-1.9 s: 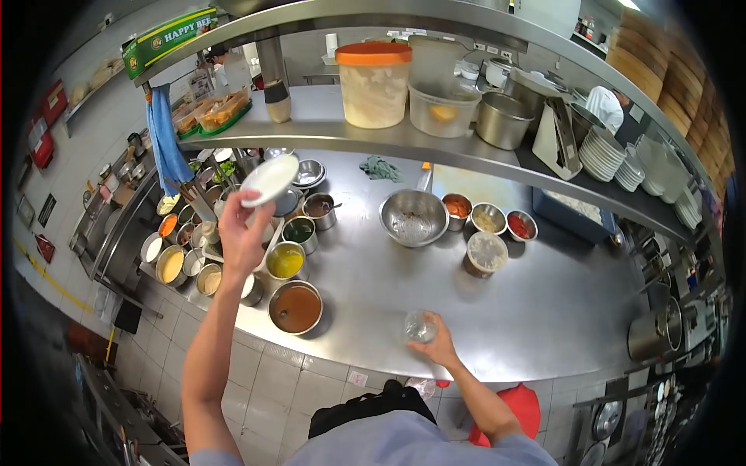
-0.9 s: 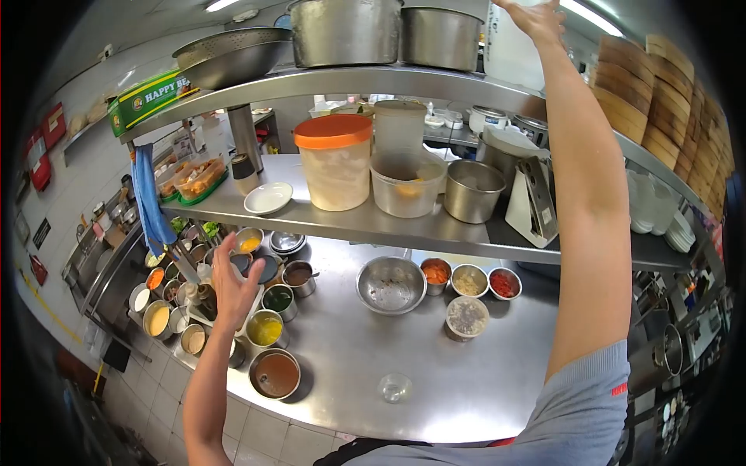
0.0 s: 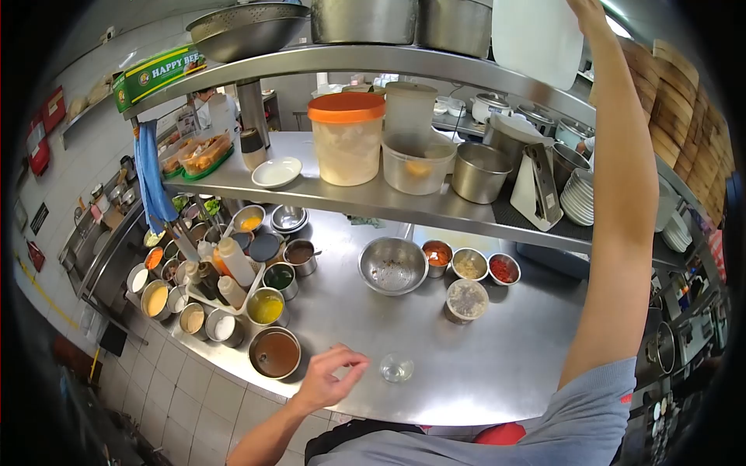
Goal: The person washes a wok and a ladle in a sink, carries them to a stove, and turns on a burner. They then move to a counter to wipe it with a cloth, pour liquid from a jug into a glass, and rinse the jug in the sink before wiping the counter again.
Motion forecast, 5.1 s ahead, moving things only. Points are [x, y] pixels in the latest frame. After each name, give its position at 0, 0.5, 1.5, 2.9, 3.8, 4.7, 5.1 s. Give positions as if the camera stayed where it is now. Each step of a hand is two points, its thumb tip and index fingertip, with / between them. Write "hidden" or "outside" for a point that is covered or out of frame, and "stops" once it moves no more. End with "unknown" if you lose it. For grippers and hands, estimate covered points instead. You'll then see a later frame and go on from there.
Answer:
translucent white plastic jug: [536, 35] [541, 25] [403, 442] [400, 421] [455, 405] [456, 403] [451, 412]
small white jug cap: hidden hidden hidden [361, 386] [321, 392] [308, 419] [314, 408]
left hand: [365, 366]/[364, 363] [314, 447]/[312, 444] [382, 427]/[398, 404] [362, 391]/[369, 382] [326, 391]/[322, 396] [310, 413]/[311, 419] [316, 411]/[316, 411]
right hand: outside [586, 14]/[606, 16] [438, 442]/[450, 433] [391, 410]/[405, 405] [422, 388]/[437, 383] stops

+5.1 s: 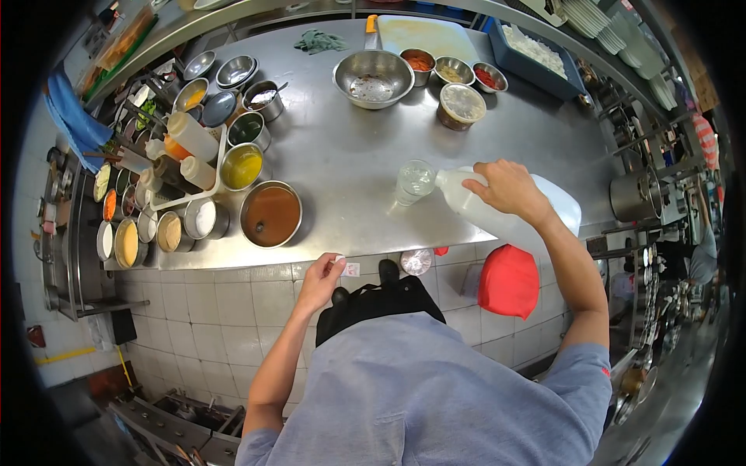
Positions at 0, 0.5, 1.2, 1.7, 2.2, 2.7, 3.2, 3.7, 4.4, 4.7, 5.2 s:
small white saucer: [210, 2] [210, 2] [210, 2] outside [424, 153] [418, 174] [412, 174] [422, 169] [497, 277] [501, 292] [496, 258]
clear drinking glass: [414, 183] [414, 183] [414, 183] [414, 183] [414, 183] [415, 203] [410, 204] hidden hidden hidden hidden
translucent white plastic jug: [511, 210] [451, 233] [329, 222] [334, 219] [336, 213] [340, 215] [339, 213] [341, 214] [362, 219] [369, 220] [372, 206]
small white jug cap: [339, 260] [372, 217] [304, 183] [309, 181] [314, 180] [315, 186] hidden hidden [319, 176] [324, 180] [332, 178]
left hand: [344, 262]/[342, 263] [377, 232]/[373, 207] [323, 190]/[301, 175] [327, 197]/[322, 163] [327, 192]/[317, 165] [332, 201]/[330, 171] [334, 188]/[319, 162] [328, 189]/[324, 172] [340, 182]/[329, 161] [344, 182]/[328, 164] [346, 176]/[326, 156]
right hand: [469, 182]/[481, 179] [454, 226]/[451, 216] [335, 176]/[338, 163] [237, 0]/outside [437, 180]/[438, 172] [401, 206]/[437, 175] [395, 196]/[402, 182] [403, 197]/[409, 179] [472, 287]/[486, 276] [484, 294]/[494, 290] [486, 262]/[494, 259]

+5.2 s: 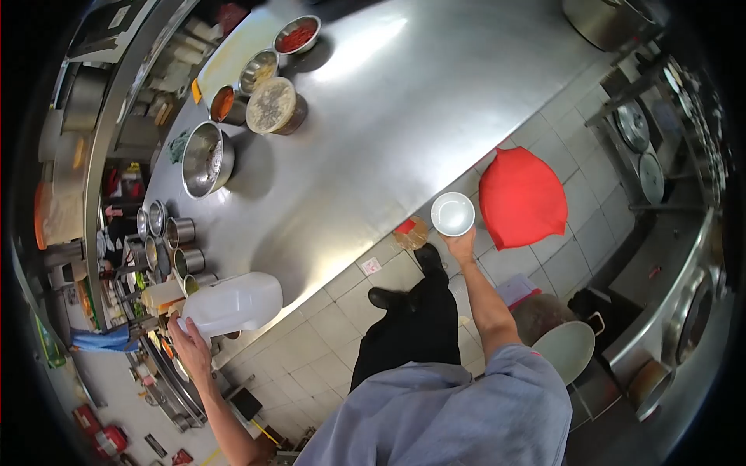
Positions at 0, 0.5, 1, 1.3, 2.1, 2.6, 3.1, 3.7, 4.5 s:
translucent white plastic jug: [233, 304] [229, 299] [223, 298] [209, 305] [236, 403] [248, 446] [218, 450] [200, 444] [167, 410]
small white jug cap: [183, 325] [181, 322] [181, 322] [175, 325] [221, 440] outside [292, 465] [264, 460] [244, 453]
left hand: [186, 320]/[175, 311] [185, 319]/[176, 312] [185, 320]/[176, 314] [182, 323]/[167, 313] [224, 411]/[214, 403] outside [288, 463]/[292, 463] [261, 459]/[264, 459] [241, 451]/[244, 452]
right hand: [441, 228]/[450, 218] [427, 187]/[436, 173] [422, 178]/[428, 164] [425, 188]/[430, 174] [243, 399]/[223, 384] [231, 441]/[229, 436] [204, 446]/[206, 444] [188, 441]/[188, 440] [163, 412]/[160, 406]

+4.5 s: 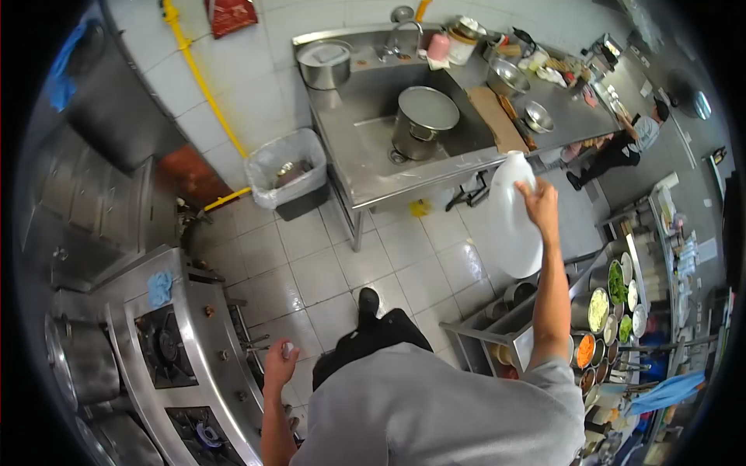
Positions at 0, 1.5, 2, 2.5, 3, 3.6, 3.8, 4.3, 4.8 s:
translucent white plastic jug: [515, 216] [394, 118] [431, 47] outside outside [485, 37] [443, 82] [403, 70] [419, 76]
small white jug cap: [288, 348] [254, 319] [319, 301] [360, 306] [353, 285] [345, 266] [343, 280] [328, 293] [292, 224]
left hand: [299, 350]/[288, 343] [265, 316]/[256, 312] [328, 294]/[318, 297] [367, 299]/[356, 301] [363, 283]/[349, 277] [355, 263]/[341, 257] [353, 277]/[339, 273] [338, 289]/[324, 288] [299, 219]/[292, 218]
right hand: [514, 183]/[528, 185] [366, 94]/[382, 87] [381, 64]/[380, 60] [413, 6]/[413, 6] [437, 19]/[433, 13] [445, 42]/[442, 41] [432, 66]/[434, 58] [417, 46]/[419, 52] [429, 46]/[427, 56]

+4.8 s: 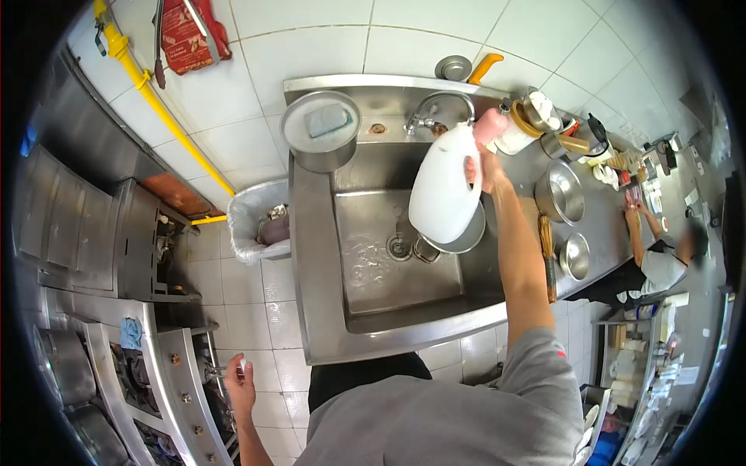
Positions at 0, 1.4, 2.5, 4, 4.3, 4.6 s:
translucent white plastic jug: [446, 184] [488, 193] [476, 189] [450, 183] [451, 196] [443, 195]
small white jug cap: [242, 367] hidden hidden hidden [432, 182] [439, 168]
left hand: [250, 364]/[244, 356] [480, 131]/[472, 137] [434, 158]/[427, 159] [447, 183]/[427, 156] [468, 168]/[449, 150] [446, 143]/[435, 148]
right hand: [477, 139]/[468, 156] [485, 152]/[484, 165] [474, 145]/[481, 149] [472, 136]/[458, 152] [467, 138]/[446, 143] [468, 140]/[448, 149]

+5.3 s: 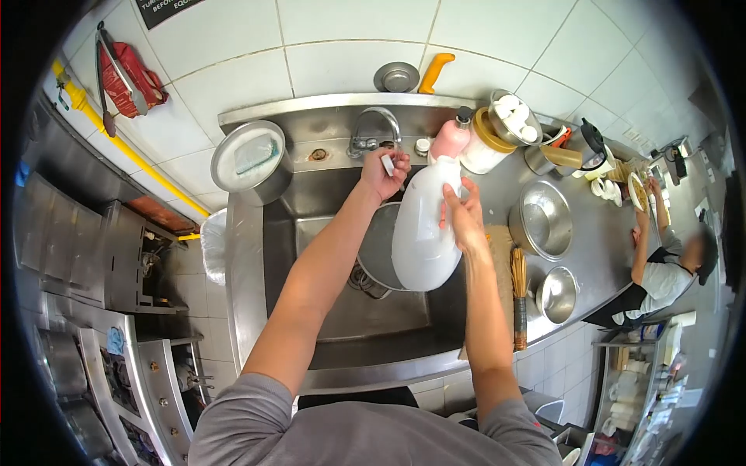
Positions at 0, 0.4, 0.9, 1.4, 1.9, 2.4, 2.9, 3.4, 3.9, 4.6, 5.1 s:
translucent white plastic jug: [428, 225] [422, 223] [411, 224] [414, 208] [406, 204] [407, 205] [411, 209] [412, 242] [383, 272] [367, 293] [435, 310]
small white jug cap: [388, 164] [380, 171] [370, 179] [362, 186] [361, 187] [361, 177] [365, 172] [338, 189] [253, 331] [239, 359] [267, 363]
left hand: [394, 151]/[399, 151] [410, 141]/[400, 159] [396, 158]/[391, 159] [368, 172]/[361, 173] [359, 171]/[368, 169] [365, 163]/[375, 161] [371, 157]/[376, 156] [341, 176]/[348, 175] [264, 334]/[258, 321] [248, 364]/[246, 351] [273, 370]/[269, 355]
right hand: [444, 189]/[458, 182] [418, 189]/[432, 168] [397, 170]/[418, 158] [409, 181]/[429, 168] [401, 176]/[421, 161] [400, 178]/[421, 162] [404, 179]/[421, 160] [424, 210]/[442, 189] [413, 241]/[434, 218] [384, 267]/[405, 248] [368, 319]/[372, 306]

